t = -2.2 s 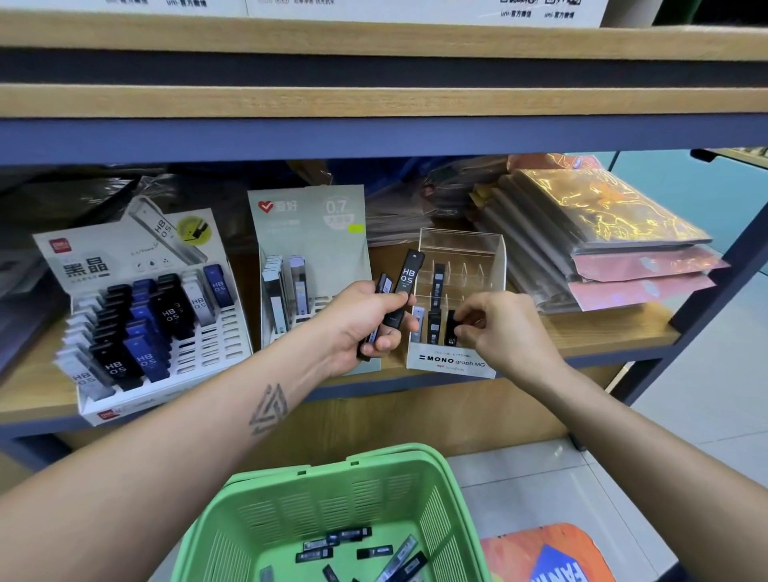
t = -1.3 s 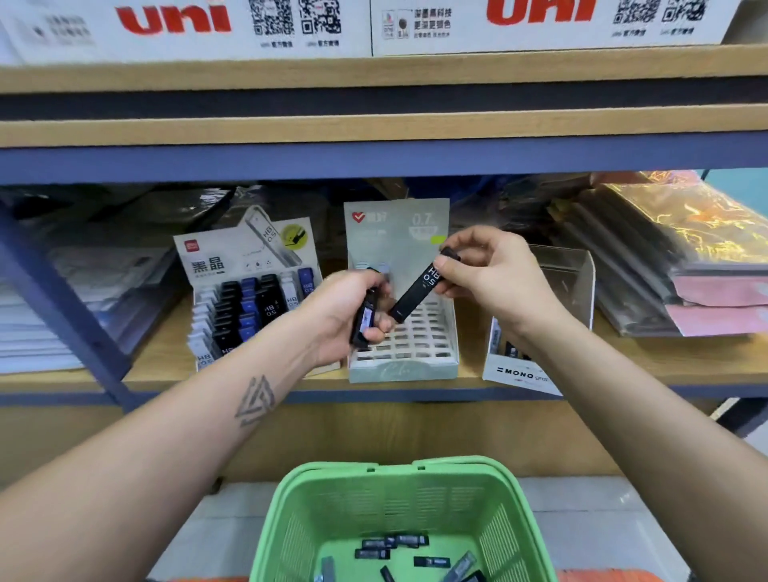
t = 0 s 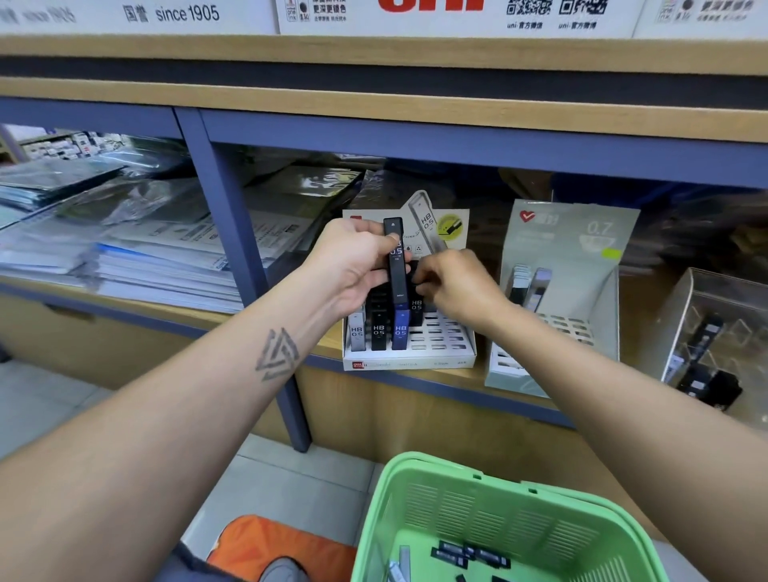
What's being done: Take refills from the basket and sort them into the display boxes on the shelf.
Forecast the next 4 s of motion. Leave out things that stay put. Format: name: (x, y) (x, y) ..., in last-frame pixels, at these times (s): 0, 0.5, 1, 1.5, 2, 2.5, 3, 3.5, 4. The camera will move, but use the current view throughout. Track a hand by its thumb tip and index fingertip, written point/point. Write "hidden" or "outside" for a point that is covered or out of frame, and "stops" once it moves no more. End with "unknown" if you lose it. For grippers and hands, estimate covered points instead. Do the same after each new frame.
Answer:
black HB 0.5 refill case: (396, 262) (389, 256) (418, 265) (423, 301) (417, 311) (414, 309) stops
left hand: (397, 247)/(395, 240) (389, 243)/(387, 236) (420, 251)/(417, 243) (400, 284)/(407, 280) (400, 294)/(397, 300) (461, 341)/(462, 338) outside outside outside
right hand: (425, 288)/(412, 281) (422, 285)/(416, 267) (418, 224)/(415, 215) (428, 278)/(427, 272) (425, 290)/(414, 280) (484, 368)/(472, 371) outside outside outside

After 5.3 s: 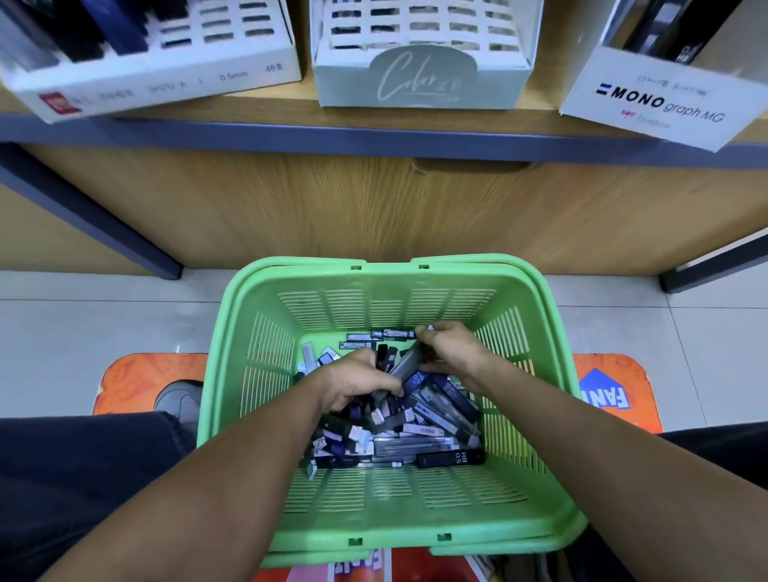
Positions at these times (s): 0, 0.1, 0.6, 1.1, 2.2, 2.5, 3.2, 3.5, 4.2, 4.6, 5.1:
small bunch of refill cases: (379, 382) (379, 381) (369, 372) (335, 305) outside outside outside outside outside outside outside
long grey refill case with light blue cap: (404, 365) (403, 360) (400, 346) (411, 310) outside outside outside outside outside stops
left hand: (402, 396)/(387, 375) (402, 399)/(387, 375) (418, 351)/(385, 358) (399, 313)/(373, 315) outside outside outside outside outside outside outside
right hand: (413, 329)/(423, 328) (405, 329)/(417, 324) (407, 330)/(409, 328) (446, 282)/(429, 264) outside outside outside outside outside outside outside

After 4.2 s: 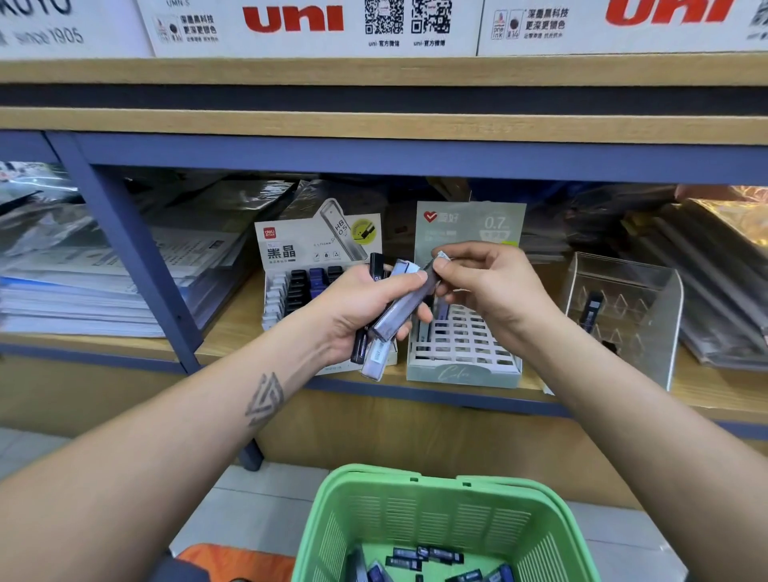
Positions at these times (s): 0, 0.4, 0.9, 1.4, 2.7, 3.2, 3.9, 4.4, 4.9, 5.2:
small bunch of refill cases: (374, 318) (373, 320) (370, 320) (368, 316) (369, 311) (370, 310) (373, 304) (365, 301) stops
long grey refill case with light blue cap: (408, 299) (415, 299) (421, 301) (430, 309) (424, 318) (425, 318) (425, 318) (426, 319) hidden hidden
long grey refill case with light blue cap: (385, 330) (383, 330) (376, 331) (376, 328) (379, 326) (383, 326) (422, 319) (441, 314) (426, 329) (427, 329)
left hand: (425, 276)/(428, 299) (443, 290)/(422, 307) (422, 278)/(396, 300) (406, 270)/(403, 298) (400, 271)/(406, 289) (403, 269)/(407, 285) (420, 292)/(418, 292) (405, 286)/(404, 296) stops
right hand: (441, 265)/(436, 256) (446, 271)/(439, 263) (447, 282)/(445, 258) (439, 289)/(436, 269) (433, 293)/(427, 282) (438, 285)/(426, 277) (427, 311)/(427, 263) (446, 292)/(446, 274) (431, 315)/(432, 296) (434, 310)/(430, 293)

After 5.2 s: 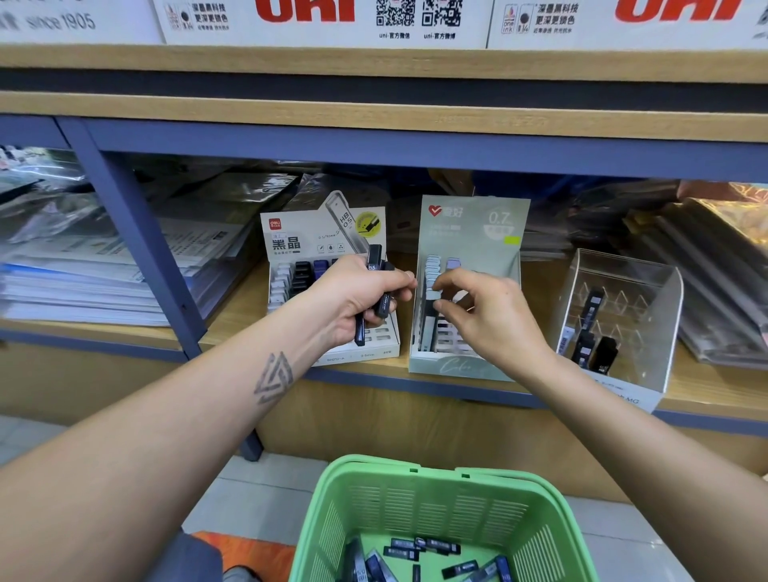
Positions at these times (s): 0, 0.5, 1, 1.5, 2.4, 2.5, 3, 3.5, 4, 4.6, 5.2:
small bunch of refill cases: (370, 294) (377, 283) (371, 277) (450, 289) (571, 294) (563, 290) (532, 314) (526, 312) (526, 319) (531, 323) (523, 327)
small black MONO refill case: (384, 295) (404, 277) (427, 267) (527, 277) (618, 316) (637, 325) (661, 280) (609, 299) (599, 305) hidden hidden
small black MONO refill case: hidden hidden hidden hidden hidden hidden (551, 299) (544, 299) (545, 311) (551, 318) (572, 306)
left hand: (410, 279)/(411, 290) (422, 242)/(428, 261) (425, 256)/(425, 255) (502, 289)/(506, 279) (611, 318)/(612, 304) (604, 310)/(601, 300) (571, 272)/(573, 299) (562, 281)/(572, 292) (560, 295)/(571, 306) (564, 295)/(569, 313) (561, 301)/(562, 316)
right hand: (437, 303)/(434, 285) (421, 284)/(423, 265) (437, 295)/(443, 261) (536, 298)/(545, 284) (606, 324)/(606, 323) (620, 316)/(620, 309) (656, 271)/(656, 255) (606, 292)/(614, 282) (605, 302)/(608, 291) (578, 298)/(574, 302) (597, 301)/(593, 285)

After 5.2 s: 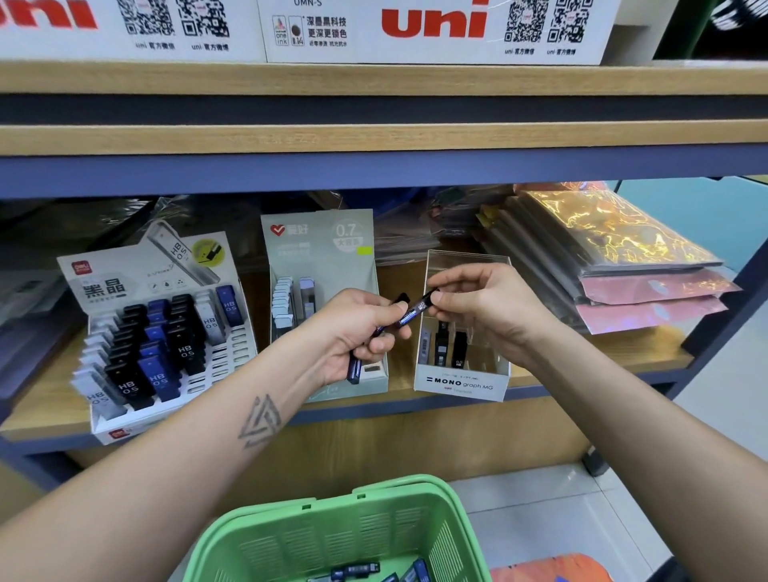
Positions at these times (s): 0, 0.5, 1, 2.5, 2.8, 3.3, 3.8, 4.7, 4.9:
small black MONO refill case: (415, 311) (474, 285) (465, 300) (466, 305) (462, 308) hidden hidden (461, 313) (461, 313)
small black MONO refill case: hidden (373, 359) (374, 365) (372, 374) (373, 369) (376, 326) (412, 310) (483, 276) (475, 291)
left hand: (404, 307)/(406, 322) (408, 292)/(418, 295) (408, 309)/(416, 312) (417, 325)/(419, 324) (414, 304)/(418, 316) (371, 306)/(379, 284) (392, 296)/(391, 299) (412, 309)/(423, 294) (415, 340)/(431, 306)
right hand: (436, 302)/(431, 287) (487, 273)/(491, 260) (473, 287)/(472, 276) (474, 290)/(472, 280) (471, 298)/(467, 284) (383, 353)/(396, 340) (421, 328)/(430, 310) (488, 261)/(494, 252) (477, 281)/(483, 276)

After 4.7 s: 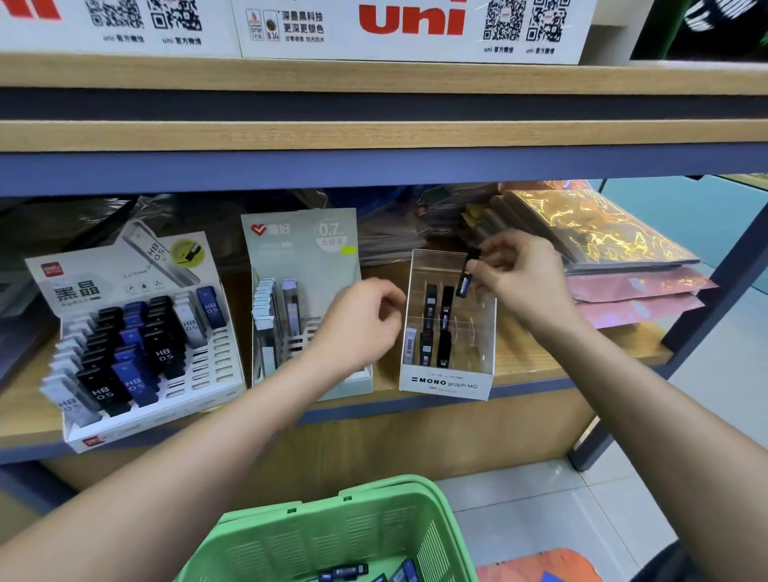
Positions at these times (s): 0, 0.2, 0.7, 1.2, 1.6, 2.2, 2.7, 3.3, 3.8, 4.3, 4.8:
small black MONO refill case: (467, 275) (459, 290) (448, 303) (449, 296) (449, 296) hidden hidden hidden hidden hidden hidden
left hand: (395, 309)/(406, 293) (399, 340)/(415, 305) (393, 351)/(414, 315) (344, 455)/(357, 432) outside outside outside outside outside outside outside
right hand: (471, 260)/(477, 250) (461, 280)/(467, 274) (450, 305)/(457, 293) (375, 417)/(366, 416) outside outside outside outside outside outside outside

